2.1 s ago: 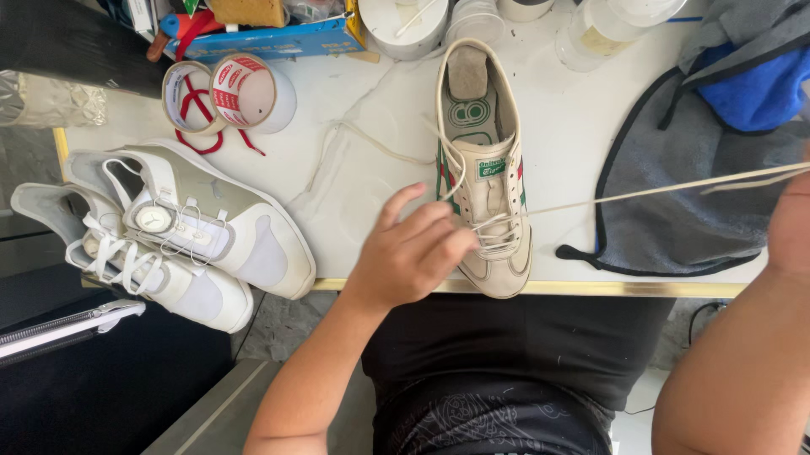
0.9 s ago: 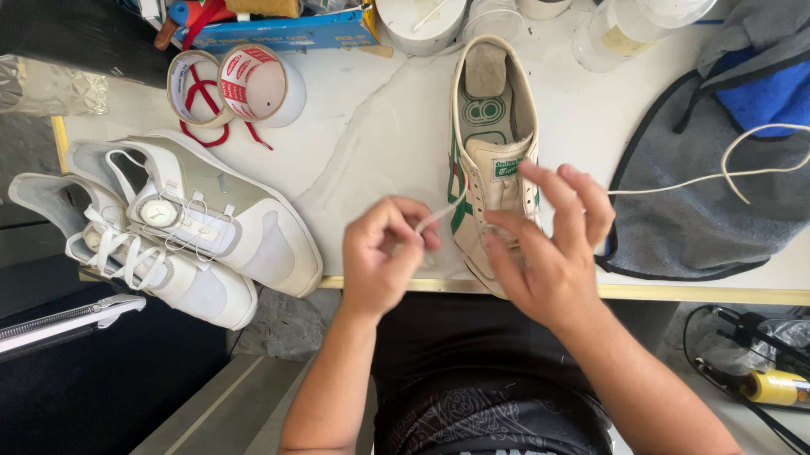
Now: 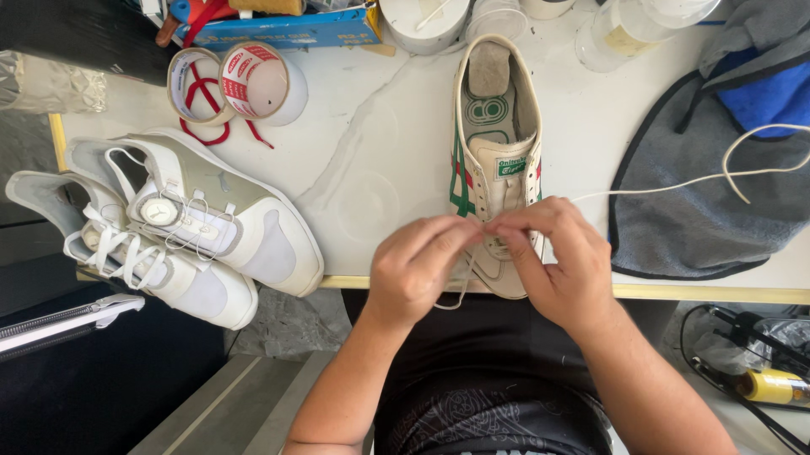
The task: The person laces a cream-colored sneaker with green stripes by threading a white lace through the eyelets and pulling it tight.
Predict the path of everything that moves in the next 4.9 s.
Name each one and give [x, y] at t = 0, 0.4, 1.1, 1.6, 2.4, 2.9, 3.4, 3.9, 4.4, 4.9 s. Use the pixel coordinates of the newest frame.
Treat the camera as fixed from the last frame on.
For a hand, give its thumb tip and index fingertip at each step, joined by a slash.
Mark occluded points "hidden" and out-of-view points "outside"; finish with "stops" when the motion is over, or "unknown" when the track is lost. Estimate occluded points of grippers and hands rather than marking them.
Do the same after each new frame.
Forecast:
white shoelace: [491, 230] [489, 225] [486, 228] [488, 229] [490, 232] [514, 218] [548, 201] [527, 224] [515, 216] [526, 211]
left hand: [476, 235]/[473, 219] [464, 212]/[450, 217] [469, 214]/[455, 227] [475, 217]/[459, 227] [474, 220]/[470, 216] [497, 221]/[489, 194] [553, 232]/[549, 216] [544, 221]/[546, 197] [499, 188]/[494, 179] [492, 187]/[488, 183]
right hand: [504, 229]/[512, 219] [504, 222]/[502, 210] [498, 226]/[503, 213] [498, 225]/[502, 213] [496, 220]/[494, 200] [622, 192]/[634, 184] [495, 216]/[515, 196] [557, 211]/[562, 204] [530, 185]/[541, 169] [774, 133]/[755, 139]

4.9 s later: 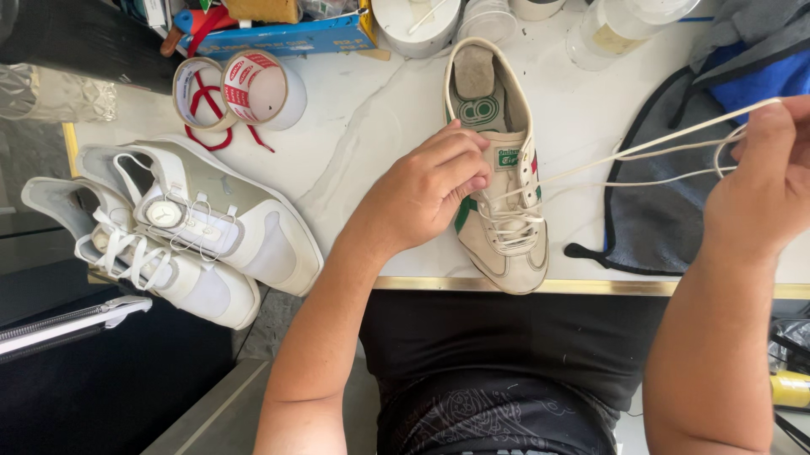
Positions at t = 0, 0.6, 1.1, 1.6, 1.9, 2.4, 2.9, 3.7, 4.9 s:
white shoelace: [524, 210] [541, 199] [528, 205] [503, 216] [506, 215] [498, 218] stops
left hand: [486, 184]/[482, 181] [478, 176]/[487, 182] [478, 185]/[485, 180] [476, 218]/[481, 209] [482, 220]/[475, 217] [472, 221]/[466, 214] [461, 219]/[455, 216] [467, 215]/[465, 210] [469, 204]/[469, 184]
right hand: [767, 124]/[748, 131] [806, 150]/[771, 167] unknown

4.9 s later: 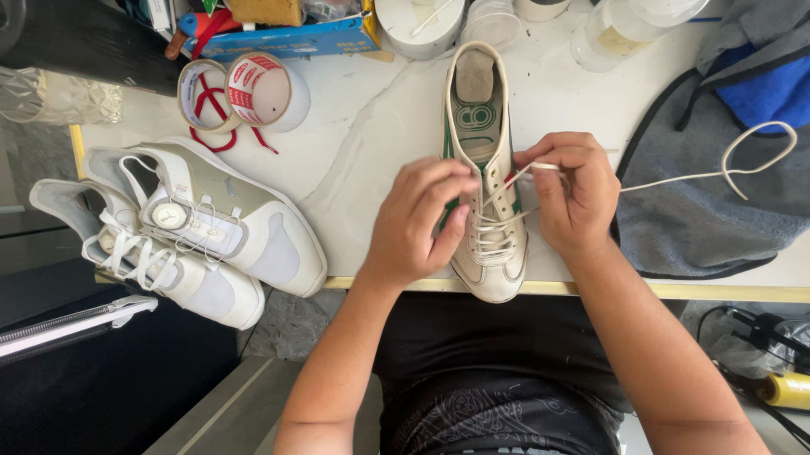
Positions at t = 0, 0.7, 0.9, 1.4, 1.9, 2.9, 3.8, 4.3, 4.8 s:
white shoelace: [499, 219] [505, 218] [501, 221] [488, 219] [488, 216] [493, 223] [521, 204] [495, 222] [493, 222]
left hand: [471, 206]/[471, 186] [482, 211]/[480, 210] [480, 207]/[481, 195] [459, 220]/[461, 208] [480, 186]/[466, 171] [478, 171]/[475, 153] [548, 238]/[543, 123] [458, 189]/[433, 147] [449, 179]/[442, 168]
right hand: [542, 161]/[548, 160] [513, 178]/[524, 167] [515, 175]/[526, 169] [539, 163]/[547, 157] [540, 169]/[553, 158] [501, 172]/[502, 151] [545, 188]/[546, 170] [742, 186]/[761, 175] [753, 202]/[757, 198]

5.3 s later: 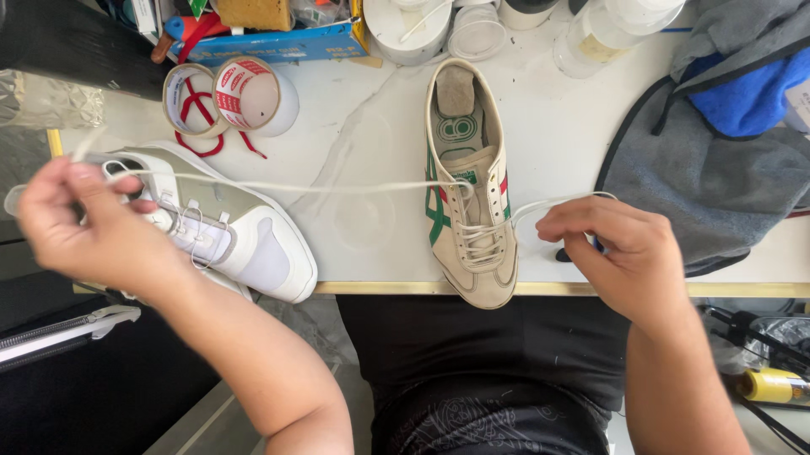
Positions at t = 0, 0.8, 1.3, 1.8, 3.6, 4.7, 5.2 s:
white shoelace: [478, 225] [479, 232] [478, 231] [493, 234] [472, 222] [474, 248] [469, 236]
left hand: [88, 170]/[74, 165] [462, 214]/[448, 192] [387, 204]/[385, 189] [477, 225]/[476, 206] [2, 146]/outside [476, 209]/[471, 191] [491, 185]/[473, 174]
right hand: [568, 227]/[551, 221] [530, 252]/[519, 226] [544, 236]/[550, 226] [521, 224]/[528, 220] [510, 197]/[504, 184] [496, 225]/[505, 218] [505, 223]/[515, 200]

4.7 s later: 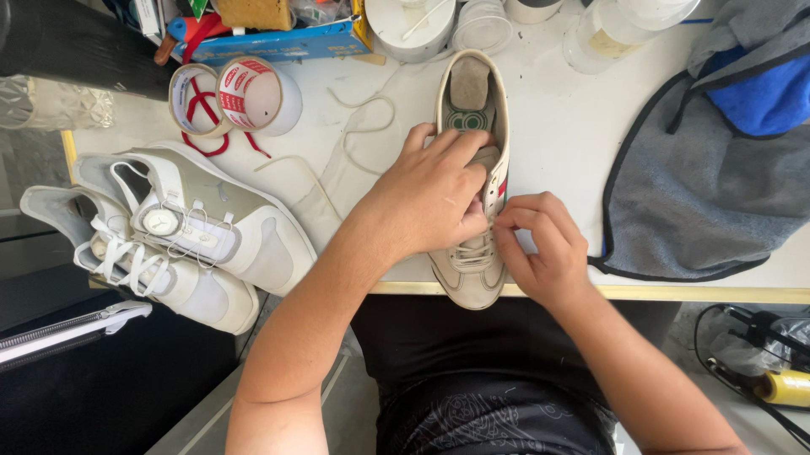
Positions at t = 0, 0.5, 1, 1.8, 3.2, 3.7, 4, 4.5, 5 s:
white shoelace: [473, 246] [468, 235] [468, 235] [468, 235] [494, 213] [494, 214] [495, 215] stops
left hand: [476, 206]/[471, 188] [491, 182]/[472, 171] [466, 175]/[466, 159] [496, 133]/[485, 150] [463, 210]/[450, 195] [461, 231]/[457, 228] [466, 195]/[450, 178] [477, 190]/[470, 142] [471, 200]/[483, 139]
right hand: [497, 223]/[506, 216] [506, 221]/[516, 197] [473, 231]/[495, 168] [476, 234]/[508, 164] unknown

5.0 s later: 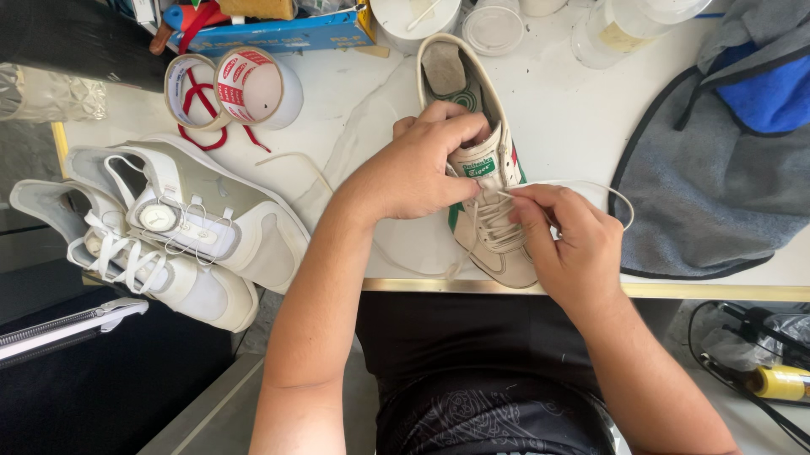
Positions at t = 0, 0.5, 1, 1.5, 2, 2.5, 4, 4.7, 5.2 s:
white shoelace: [497, 217] [498, 221] [500, 223] [498, 226] [498, 218] [491, 215] [480, 231] stops
left hand: [477, 197]/[490, 135] [478, 195]/[494, 139] [481, 184]/[493, 153] [481, 173]/[489, 156] [494, 165]/[498, 135] [462, 237]/[449, 242] [275, 216]/[265, 199] [459, 211]/[454, 210] [469, 206]/[461, 214]
right hand: [519, 201]/[519, 192] [511, 194]/[512, 185] [506, 196]/[517, 185] [493, 196]/[516, 183] [488, 239]/[469, 235] [444, 374]/[433, 364] [487, 172]/[489, 160] [494, 186]/[479, 159] [500, 200]/[485, 152]

